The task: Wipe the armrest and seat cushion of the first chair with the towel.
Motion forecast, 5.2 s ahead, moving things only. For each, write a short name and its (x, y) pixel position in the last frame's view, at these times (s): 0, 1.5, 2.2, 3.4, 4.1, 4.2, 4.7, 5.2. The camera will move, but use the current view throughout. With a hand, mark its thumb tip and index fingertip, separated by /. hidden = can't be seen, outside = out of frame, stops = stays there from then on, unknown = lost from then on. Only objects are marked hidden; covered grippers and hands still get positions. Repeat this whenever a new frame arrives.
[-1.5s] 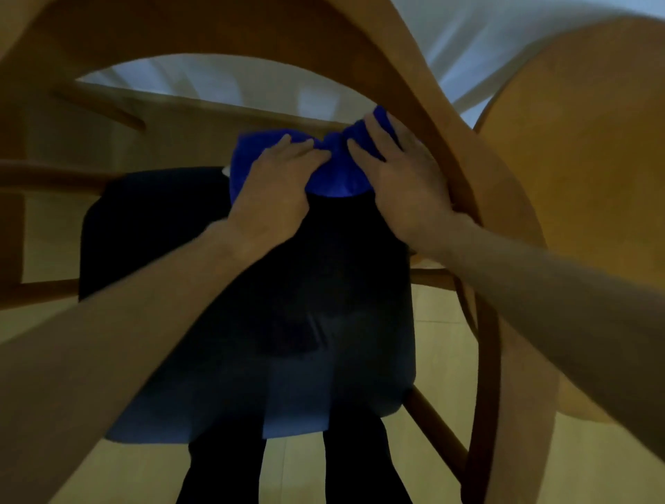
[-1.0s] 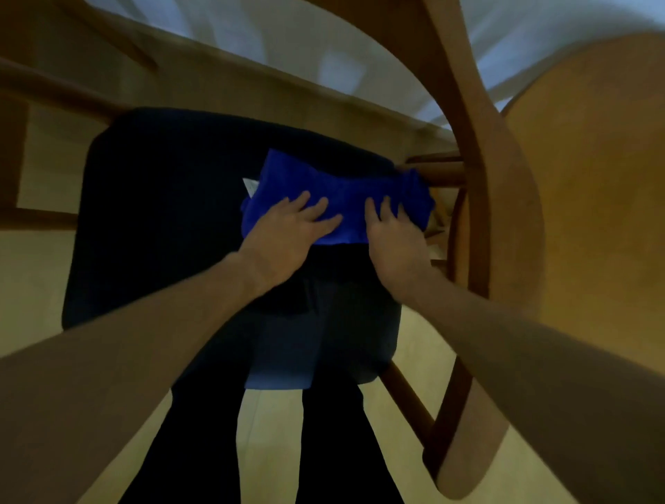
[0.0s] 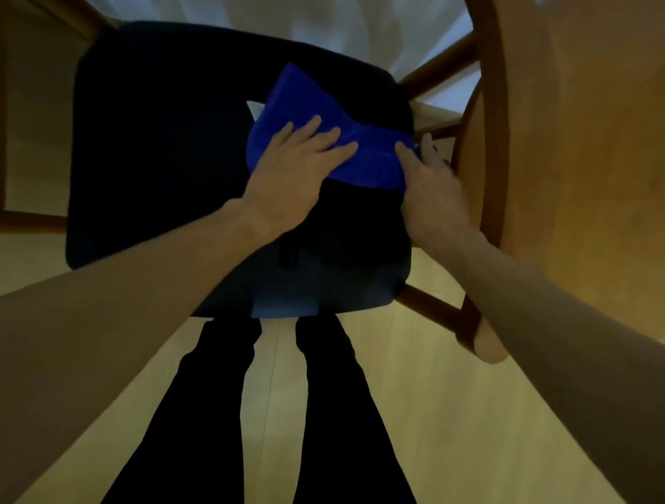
blue towel: (330, 140) (350, 258) (311, 281) (103, 310) (198, 219) (194, 234) (177, 306) (154, 268)
left hand: (319, 171)/(349, 138) (318, 278)/(351, 267) (248, 265)/(297, 250) (55, 265)/(57, 258) (137, 251)/(159, 204) (140, 265)/(163, 223) (113, 316)/(139, 277) (118, 312)/(128, 280)
right hand: (412, 192)/(403, 138) (369, 320)/(388, 275) (342, 323)/(358, 284) (78, 354)/(101, 297) (246, 247)/(232, 217) (248, 259)/(229, 228) (221, 319)/(209, 289) (200, 297)/(169, 269)

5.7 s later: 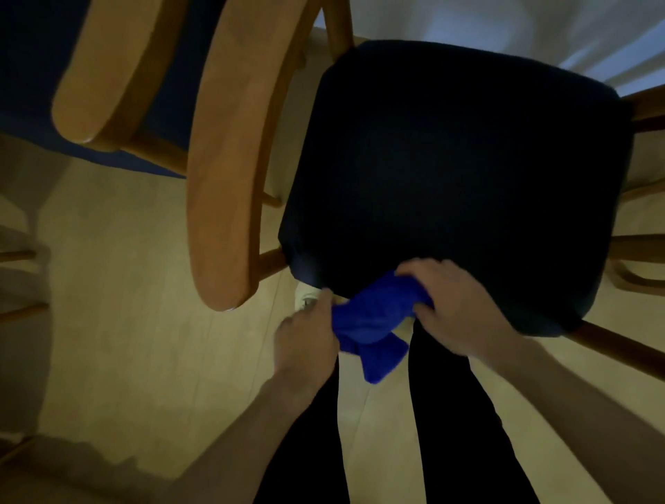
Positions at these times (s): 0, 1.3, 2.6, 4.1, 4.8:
blue towel: (374, 320) (331, 234) (354, 293) (478, 279) (437, 206)
left hand: (329, 318)/(335, 303) (271, 280)/(255, 288) (268, 284)/(243, 305) (349, 265)/(355, 232) (320, 326)/(330, 299)
right hand: (411, 305)/(396, 278) (290, 268)/(283, 259) (354, 300)/(329, 291) (498, 269)/(472, 249) (448, 232)/(438, 202)

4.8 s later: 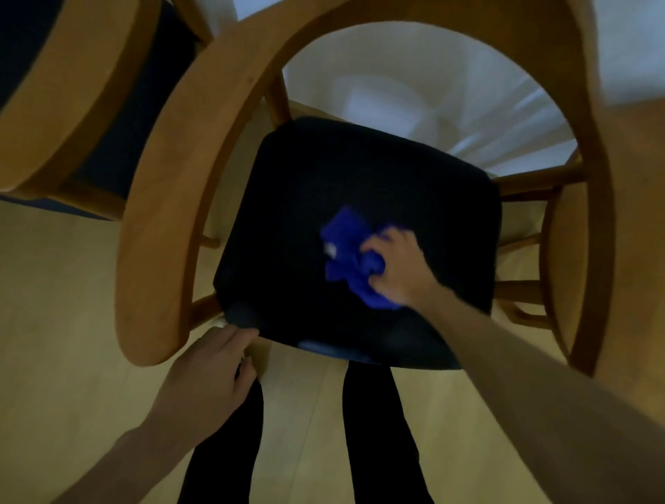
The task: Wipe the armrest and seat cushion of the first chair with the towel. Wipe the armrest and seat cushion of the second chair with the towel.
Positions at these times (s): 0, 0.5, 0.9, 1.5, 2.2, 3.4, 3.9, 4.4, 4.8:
blue towel: (359, 257) (424, 330) (243, 335) (283, 173) (360, 151) (347, 395) (83, 384) hidden outside
left hand: (249, 373)/(260, 345) (263, 358)/(273, 340) (217, 376)/(225, 364) (220, 377)/(224, 365) (259, 358)/(265, 345) (334, 411)/(332, 371) outside unknown
right hand: (368, 280)/(361, 253) (415, 345)/(434, 320) (233, 356)/(246, 327) (263, 170)/(270, 138) (365, 138)/(360, 119) (354, 442)/(321, 348) (57, 467)/(55, 345) unknown

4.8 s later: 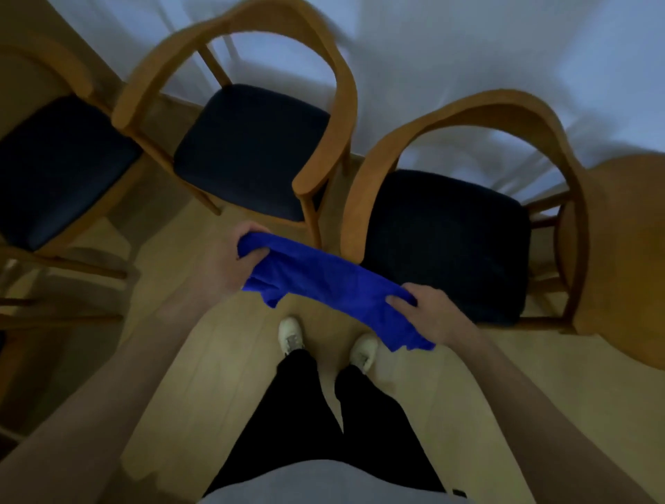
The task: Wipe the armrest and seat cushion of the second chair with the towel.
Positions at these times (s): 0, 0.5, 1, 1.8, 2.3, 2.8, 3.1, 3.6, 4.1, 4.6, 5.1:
blue towel: (330, 286) (280, 306) (172, 297) (151, 170) (105, 41) (174, 60) (218, 64) (247, 108) (253, 113) (243, 120) (244, 133)
left hand: (266, 246)/(275, 236) (193, 297)/(204, 287) (48, 259)/(66, 273) (55, 169)/(61, 159) outside outside outside (194, 122)/(195, 121) (233, 104)/(242, 79) (205, 124)/(214, 117) (219, 130)/(228, 119)
right hand: (386, 297)/(400, 312) (339, 308)/(338, 298) (210, 245)/(215, 263) (157, 142)/(170, 108) outside (202, 14)/(199, 12) (267, 17)/(269, 20) (272, 153)/(269, 158) (295, 112)/(304, 92) (276, 147)/(275, 135) (272, 144)/(284, 128)

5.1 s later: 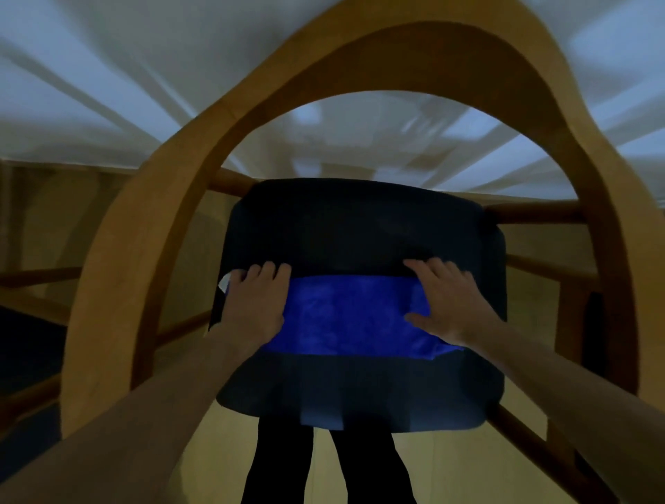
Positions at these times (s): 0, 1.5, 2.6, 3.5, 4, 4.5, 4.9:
blue towel: (348, 316) (25, 480) (85, 450) (79, 359) (87, 312) (96, 324) (68, 425)
left hand: (284, 311)/(286, 272) outside outside outside/(21, 480) (165, 423)/(32, 389) (161, 425)/(57, 399) outside
right hand: (403, 314)/(405, 262) outside (156, 458)/(37, 500) (163, 380)/(67, 352) (164, 359)/(80, 310) (165, 375)/(79, 320) (143, 459)/(34, 429)

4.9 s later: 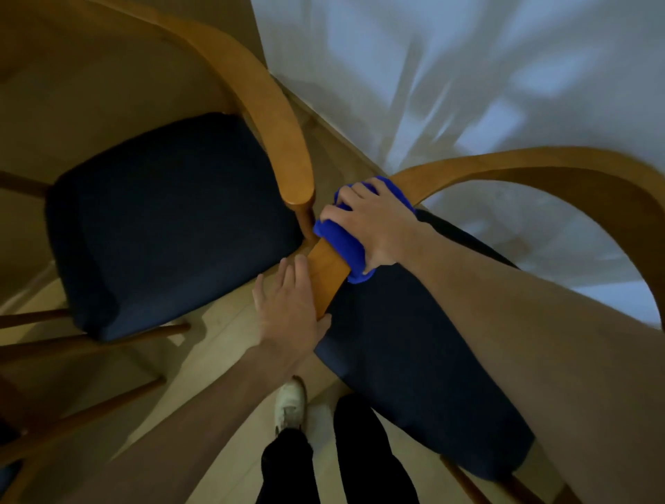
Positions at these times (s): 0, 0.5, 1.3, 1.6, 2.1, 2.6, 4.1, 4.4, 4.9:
blue towel: (362, 227) (313, 271) (311, 273) (431, 234) (432, 242) (335, 265) (307, 285) (345, 266) (441, 240)
left hand: (331, 309)/(299, 250) (269, 350)/(243, 287) (300, 313)/(273, 280) (300, 320)/(274, 275) (314, 309)/(292, 269) (231, 406)/(189, 368) (298, 325)/(264, 269) (346, 289)/(326, 232) (390, 290)/(382, 234)
right hand: (358, 278)/(326, 217) (302, 320)/(279, 252) (315, 310)/(281, 250) (428, 252)/(427, 223) (407, 265)/(413, 217) (332, 303)/(292, 251) (313, 322)/(275, 260) (342, 298)/(323, 231) (432, 255)/(436, 213)

